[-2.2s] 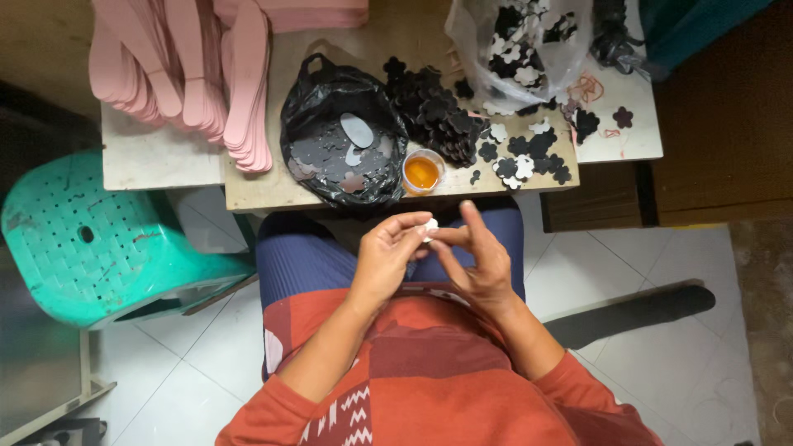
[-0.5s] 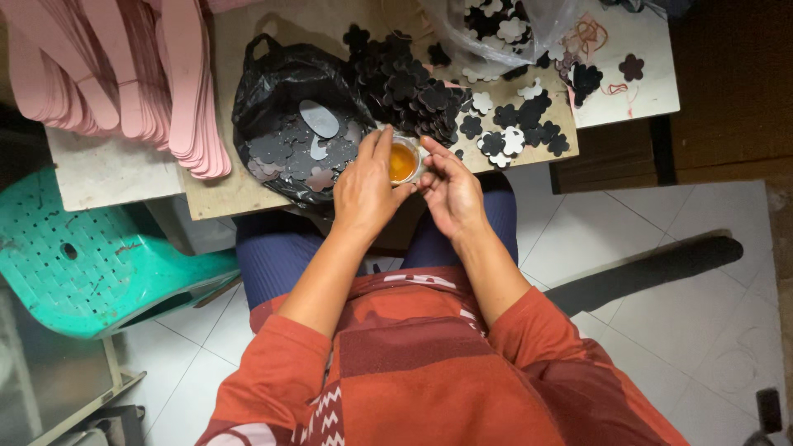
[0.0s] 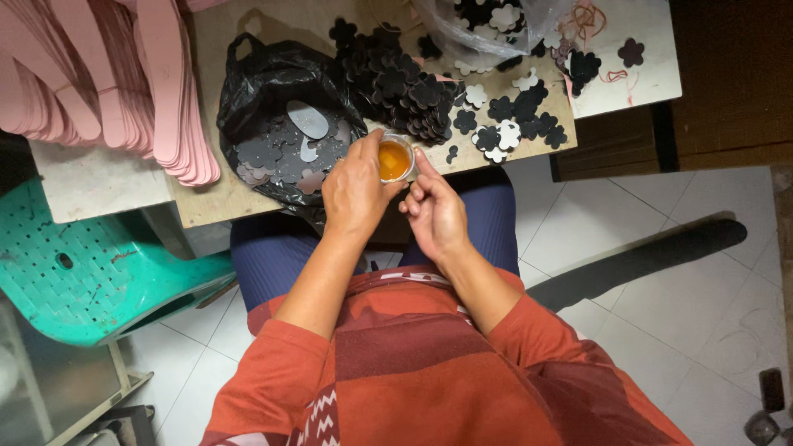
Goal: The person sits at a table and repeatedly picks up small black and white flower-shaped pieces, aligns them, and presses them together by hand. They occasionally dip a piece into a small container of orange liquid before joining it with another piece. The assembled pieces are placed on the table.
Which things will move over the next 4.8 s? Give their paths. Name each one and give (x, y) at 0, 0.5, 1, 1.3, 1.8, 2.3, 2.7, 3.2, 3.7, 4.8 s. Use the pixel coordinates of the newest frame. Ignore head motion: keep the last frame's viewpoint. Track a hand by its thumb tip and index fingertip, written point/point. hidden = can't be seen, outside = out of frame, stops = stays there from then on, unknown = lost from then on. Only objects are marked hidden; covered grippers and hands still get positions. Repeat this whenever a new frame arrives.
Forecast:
small clear cup of orange liquid: (394, 157) (319, 43) (401, 3) (410, 22) (423, 53) (426, 55) (412, 48) (395, 36) (392, 25) (408, 28)
left hand: (400, 180)/(378, 127) (353, 103)/(333, 51) (408, 45)/(396, 2) (413, 64)/(403, 24) (422, 90)/(414, 53) (423, 92)/(417, 54) (409, 87)/(407, 46) (399, 79)/(395, 34) (408, 64)/(389, 22) (410, 72)/(400, 33)
right hand: (422, 171)/(412, 144) (365, 101)/(365, 74) (427, 29)/(419, 17) (431, 49)/(426, 41) (445, 74)/(437, 62) (465, 67)/(454, 64) (432, 52)/(423, 51) (429, 58)/(418, 50) (411, 63)/(410, 42) (431, 53)/(424, 51)

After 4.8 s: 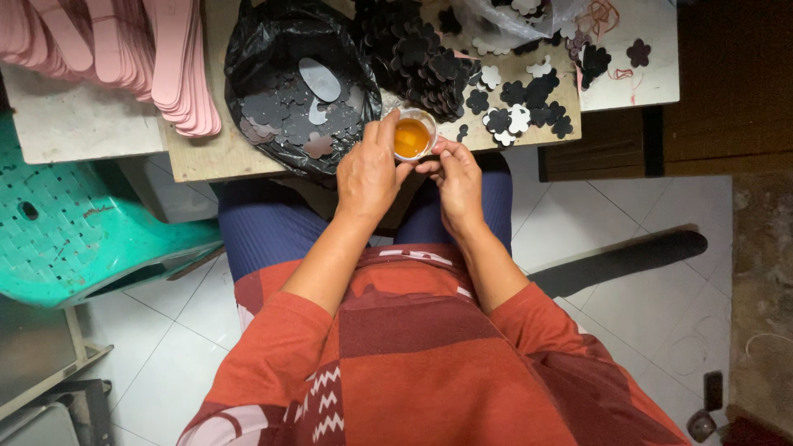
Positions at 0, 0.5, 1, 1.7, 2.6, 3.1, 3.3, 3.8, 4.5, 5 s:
small clear cup of orange liquid: (413, 135) (424, 144) (435, 168) (435, 163) (493, 198) stops
black flower piece with white back: hidden hidden hidden hidden hidden (387, 263) (393, 267) (443, 246) (471, 288) (494, 306)
left hand: (409, 166)/(395, 112) (428, 171)/(407, 122) (438, 199)/(418, 147) (449, 191)/(414, 157) (441, 225)/(399, 156) (379, 244)/(391, 237) (385, 250)/(396, 234) (434, 251)/(430, 229) (470, 298)/(446, 251) (480, 308)/(441, 260)
right hand: (443, 141)/(431, 137) (472, 160)/(463, 142) (472, 180)/(461, 175) (471, 191)/(464, 172) (432, 181)/(440, 157) (448, 192)/(464, 174) (456, 205)/(478, 188) (500, 216)/(514, 210) (528, 298)/(509, 298) (514, 320)/(504, 312)

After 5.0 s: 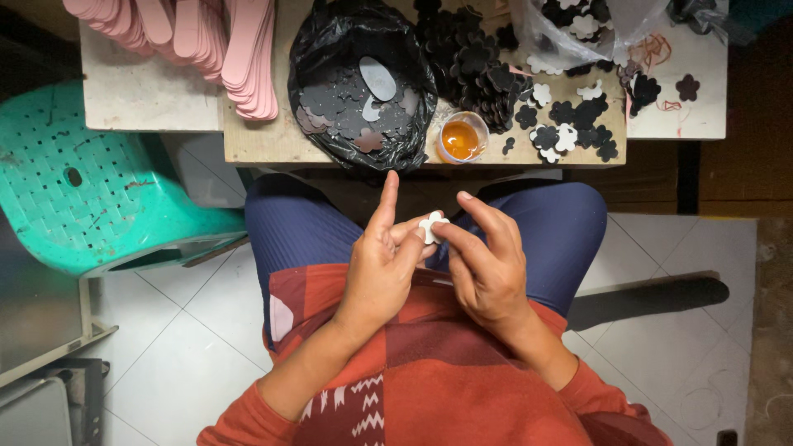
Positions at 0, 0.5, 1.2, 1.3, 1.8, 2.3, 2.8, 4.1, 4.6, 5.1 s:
black flower piece with white back: (434, 227) (422, 238) (423, 246) (424, 247) (452, 215) (447, 234) (453, 230) (422, 155) (442, 208) (447, 249)
brown flower piece: hidden hidden hidden hidden hidden hidden hidden hidden (389, 221) (414, 255)
left hand: (419, 228)/(387, 175) (408, 239)/(379, 190) (409, 240)/(388, 201) (408, 242)/(388, 201) (359, 147)/(355, 134) (356, 137)/(358, 124) (376, 150)/(364, 133) (391, 202)/(411, 197) (386, 227)/(377, 191) (390, 241)/(417, 224)
right hand: (454, 243)/(441, 226) (451, 256)/(437, 236) (444, 246)/(464, 216) (442, 247)/(460, 218) (469, 225)/(503, 177) (465, 242)/(491, 194) (469, 237)/(497, 191) (406, 140)/(441, 89) (461, 211)/(477, 150) (470, 247)/(481, 179)

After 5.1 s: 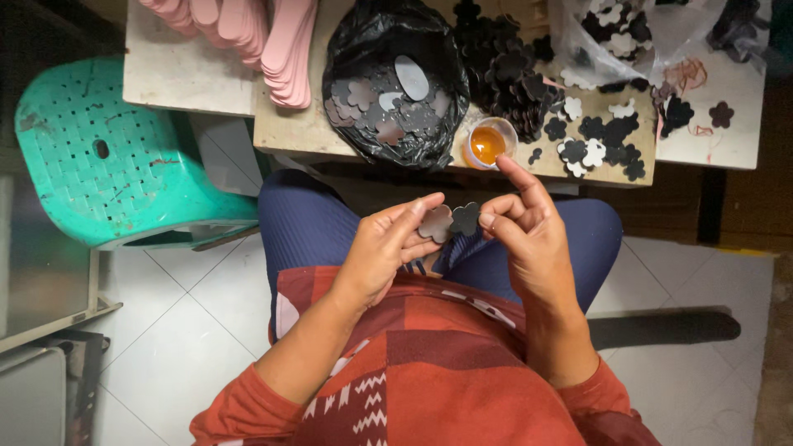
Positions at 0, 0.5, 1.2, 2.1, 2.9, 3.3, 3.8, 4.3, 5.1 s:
black flower piece with white back: (465, 219) (421, 259) (405, 267) (400, 233) (384, 225) (379, 227) (375, 218) (363, 199) (361, 191)
brown flower piece: (435, 223) (404, 256) (400, 265) (397, 230) (385, 219) (377, 222) (372, 218) (361, 203) (359, 198)
left hand: (416, 205)/(440, 197) (374, 214)/(400, 207) (377, 223)/(401, 214) (397, 241)/(346, 167) (378, 225)/(326, 164) (372, 229)/(327, 162) (365, 220)/(331, 160) (348, 200)/(329, 142) (348, 197)/(324, 134)
right hand: (485, 217)/(501, 161) (443, 252)/(451, 178) (424, 259)/(430, 180) (419, 232)/(450, 158) (402, 222)/(442, 149) (398, 218)/(438, 146) (391, 213)/(432, 137) (372, 205)/(411, 128) (372, 194)/(413, 114)

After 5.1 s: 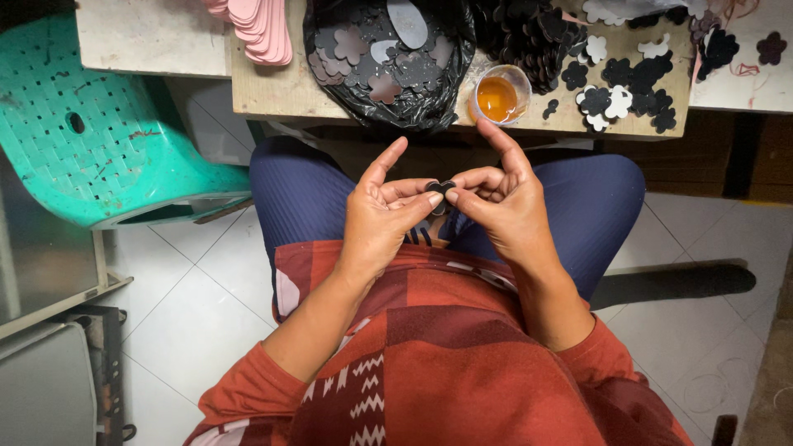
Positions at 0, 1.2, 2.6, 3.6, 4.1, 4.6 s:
black flower piece with white back: (440, 190) (436, 186) (458, 192) (432, 165) (429, 164) (438, 155)
brown flower piece: (439, 196) (435, 186) (461, 193) (434, 163) (431, 164) (441, 152)
left hand: (432, 196)/(402, 141) (426, 186)/(406, 143) (451, 189)/(436, 145) (404, 155)/(402, 136) (411, 163)/(400, 139) (414, 165)/(399, 141)
right hand: (453, 193)/(483, 121) (462, 172)/(484, 118) (481, 152)/(485, 110) (452, 168)/(471, 109) (468, 154)/(482, 105) (460, 161)/(504, 87)

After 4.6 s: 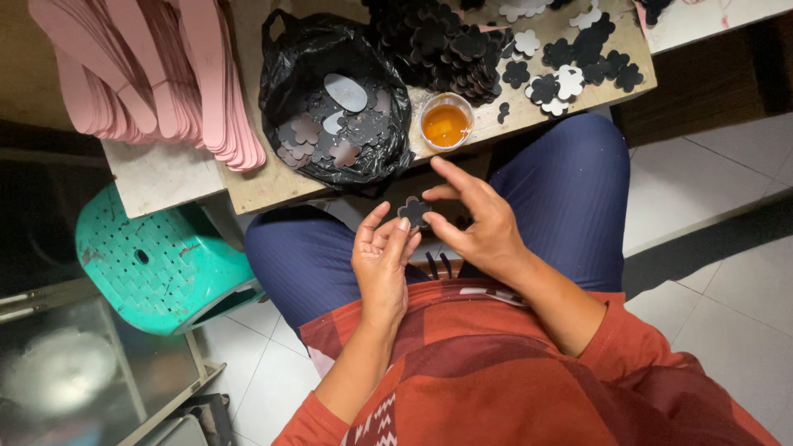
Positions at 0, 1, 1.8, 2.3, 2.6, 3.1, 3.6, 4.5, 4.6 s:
black flower piece with white back: (415, 214) (403, 214) (425, 179) (366, 220) (359, 96) (293, 30) outside outside outside
brown flower piece: (414, 213) (404, 215) (377, 199) (264, 192) (221, 133) (124, 45) stops
left hand: (402, 224)/(388, 206) (390, 211)/(381, 189) (345, 201)/(334, 185) (209, 210)/(196, 199) (145, 127)/(123, 125) (272, 82)/(285, 60) outside outside outside
right hand: (429, 217)/(438, 157) (411, 209)/(404, 159) (451, 184)/(454, 169) (403, 232)/(386, 265) (388, 115)/(383, 93) (348, 63)/outside outside outside outside

